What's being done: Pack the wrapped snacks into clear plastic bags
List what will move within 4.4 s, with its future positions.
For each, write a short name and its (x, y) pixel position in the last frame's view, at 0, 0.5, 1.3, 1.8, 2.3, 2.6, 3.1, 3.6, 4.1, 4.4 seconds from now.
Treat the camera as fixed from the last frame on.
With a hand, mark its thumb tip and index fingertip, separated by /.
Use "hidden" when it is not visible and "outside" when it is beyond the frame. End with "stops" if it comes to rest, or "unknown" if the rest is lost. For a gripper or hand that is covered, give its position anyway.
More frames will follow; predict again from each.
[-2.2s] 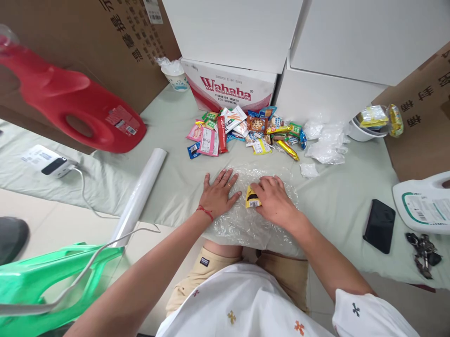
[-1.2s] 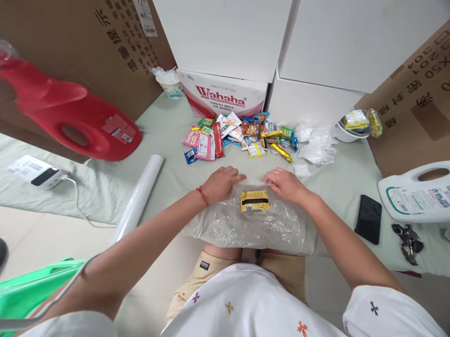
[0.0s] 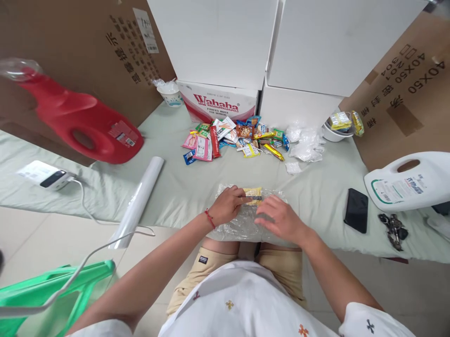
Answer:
yellow snack packet with dark stripe: (252, 195) (252, 196) (248, 197) (243, 197) (255, 194) (256, 194) (253, 195) (251, 192) (250, 194) (251, 198)
clear plastic wrap: (252, 210) (251, 201) (247, 197) (254, 194) (260, 192) (265, 192) (263, 194) (253, 192) (251, 194) (252, 198)
left hand: (238, 203)/(254, 202) (240, 200)/(253, 203) (230, 193)/(229, 194) (227, 195)/(225, 196) (247, 193)/(248, 190) (248, 196)/(254, 194) (251, 198)/(245, 190) (249, 198)/(244, 195) (249, 189)/(242, 193) (249, 188)/(241, 194)
right hand: (256, 223)/(255, 218) (260, 204)/(256, 207) (260, 183)/(260, 186) (243, 198)/(239, 193) (254, 195)/(247, 180) (271, 188)/(272, 182) (270, 187)/(271, 188) (248, 205)/(245, 192) (239, 225)/(236, 206) (256, 217)/(254, 198)

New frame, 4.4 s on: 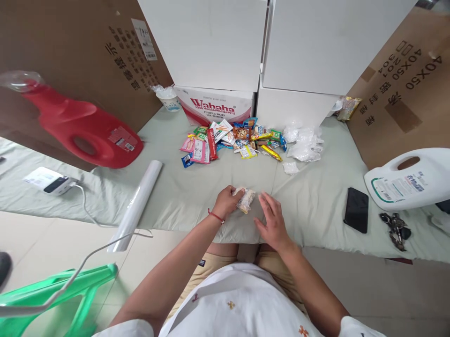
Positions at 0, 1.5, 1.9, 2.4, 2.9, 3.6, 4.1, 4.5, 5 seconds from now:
yellow snack packet with dark stripe: (245, 199) hidden (338, 125) stops
clear plastic wrap: (245, 199) hidden (338, 125) stops
clear plastic wrap: (290, 168) (290, 168) (290, 168) (293, 166) (267, 199) (259, 198) (260, 205) (262, 206) (262, 192)
left hand: (246, 189)/(238, 195) (219, 202)/(222, 198) (220, 201)/(223, 198) (226, 204)/(228, 203) (255, 203)/(251, 207) (248, 197)/(247, 201) (245, 201)/(244, 197) (255, 205)/(259, 202) (253, 193)/(250, 177)

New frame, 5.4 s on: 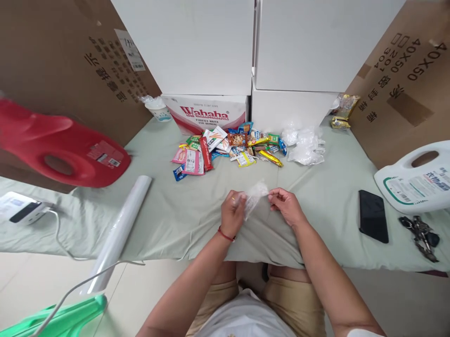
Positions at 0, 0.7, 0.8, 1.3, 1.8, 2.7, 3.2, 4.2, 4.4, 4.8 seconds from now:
clear plastic wrap: (255, 197) (254, 190) (253, 191) (259, 190) (251, 188) (256, 199) (263, 206) (264, 213) (262, 220) (255, 197)
left hand: (244, 195)/(247, 199) (235, 190)/(237, 194) (233, 188)/(234, 191) (267, 203)/(259, 199) (221, 192)/(216, 198) (229, 210)/(233, 211) (255, 214)/(254, 216) (222, 200)/(217, 206) (214, 198)/(209, 201) (223, 193)/(236, 214)
right hand: (267, 196)/(268, 195) (269, 196)/(272, 197) (269, 199)/(271, 200) (267, 204)/(269, 205) (277, 195)/(278, 199) (266, 209)/(261, 207) (271, 218)/(264, 213) (301, 199)/(300, 200) (295, 194)/(297, 194) (280, 188)/(282, 189)

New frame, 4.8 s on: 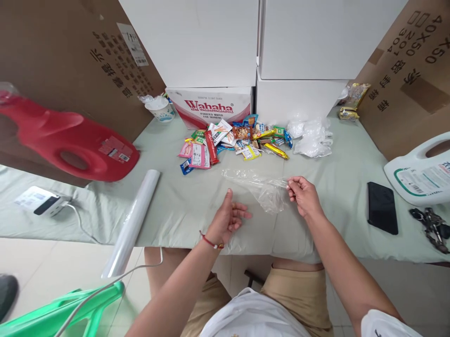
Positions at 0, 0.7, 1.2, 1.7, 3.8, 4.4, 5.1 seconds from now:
clear plastic wrap: (262, 190) (252, 202) (257, 210) (256, 207) (253, 214) stops
pink snack packet: (186, 150) (186, 150) (186, 150) (186, 150) (193, 143) (248, 197) (248, 204)
left hand: (230, 186)/(243, 206) (224, 211)/(218, 217) (245, 192)/(248, 188) (236, 198)/(236, 184) (231, 198)/(234, 189) (228, 194)/(231, 181) (228, 194)/(230, 182)
right hand: (286, 180)/(288, 182) (288, 172)/(290, 172) (271, 194)/(278, 174) (282, 179)/(282, 179) (181, 155)/(183, 155) (257, 189)/(264, 194) (248, 197)/(247, 178)

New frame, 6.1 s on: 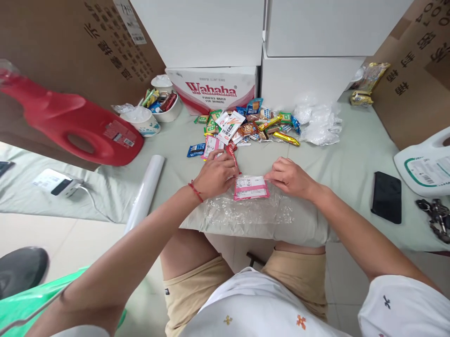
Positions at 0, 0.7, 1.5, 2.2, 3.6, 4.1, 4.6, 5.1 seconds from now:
clear plastic wrap: (250, 201) (249, 207) (241, 204) (242, 206) (252, 197) (247, 187) (243, 185) (259, 179)
pink snack packet: (251, 188) (251, 188) (248, 204) (243, 190) (246, 186) (246, 183) (244, 183) (251, 180)
yellow and white snack packet: hidden hidden (246, 185) (244, 199) (253, 197) hidden hidden hidden
left hand: (235, 177)/(238, 178) (235, 184)/(240, 180) (230, 178)/(226, 181) (224, 178)/(232, 180) (248, 199)/(255, 197) (238, 211)/(230, 183) (209, 178)/(209, 173) (246, 185)/(255, 178)
right hand: (269, 179)/(263, 180) (277, 185)/(269, 185) (255, 216)/(247, 196) (256, 172)/(246, 162) (269, 202)/(262, 202) (258, 173)/(255, 176) (267, 170)/(263, 170) (272, 167)/(273, 166)

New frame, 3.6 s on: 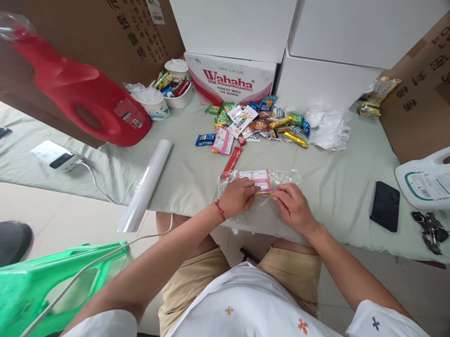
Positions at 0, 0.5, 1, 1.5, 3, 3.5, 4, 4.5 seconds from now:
clear plastic wrap: (259, 192) (252, 182) (250, 179) (266, 175) (239, 185) (244, 183) (254, 179) (260, 175)
pink snack packet: (255, 181) (253, 178) (252, 177) (259, 176) (246, 178) (248, 179) (255, 177) (261, 174)
long red snack packet: (231, 163) (231, 163) (231, 163) (231, 163) (224, 172) (202, 177) (207, 179) (207, 179)
left hand: (254, 194)/(260, 193) (247, 204)/(241, 176) (218, 169)/(219, 164) (253, 180)/(263, 174) (228, 189)/(224, 188) (236, 183)/(229, 182) (248, 182)/(252, 166) (251, 180)/(254, 172)
right hand: (277, 198)/(269, 198) (265, 170)/(262, 172) (274, 168)/(270, 167) (280, 165)/(280, 165) (249, 183)/(240, 175) (249, 187)/(240, 179) (257, 189)/(251, 168) (261, 200)/(251, 182)

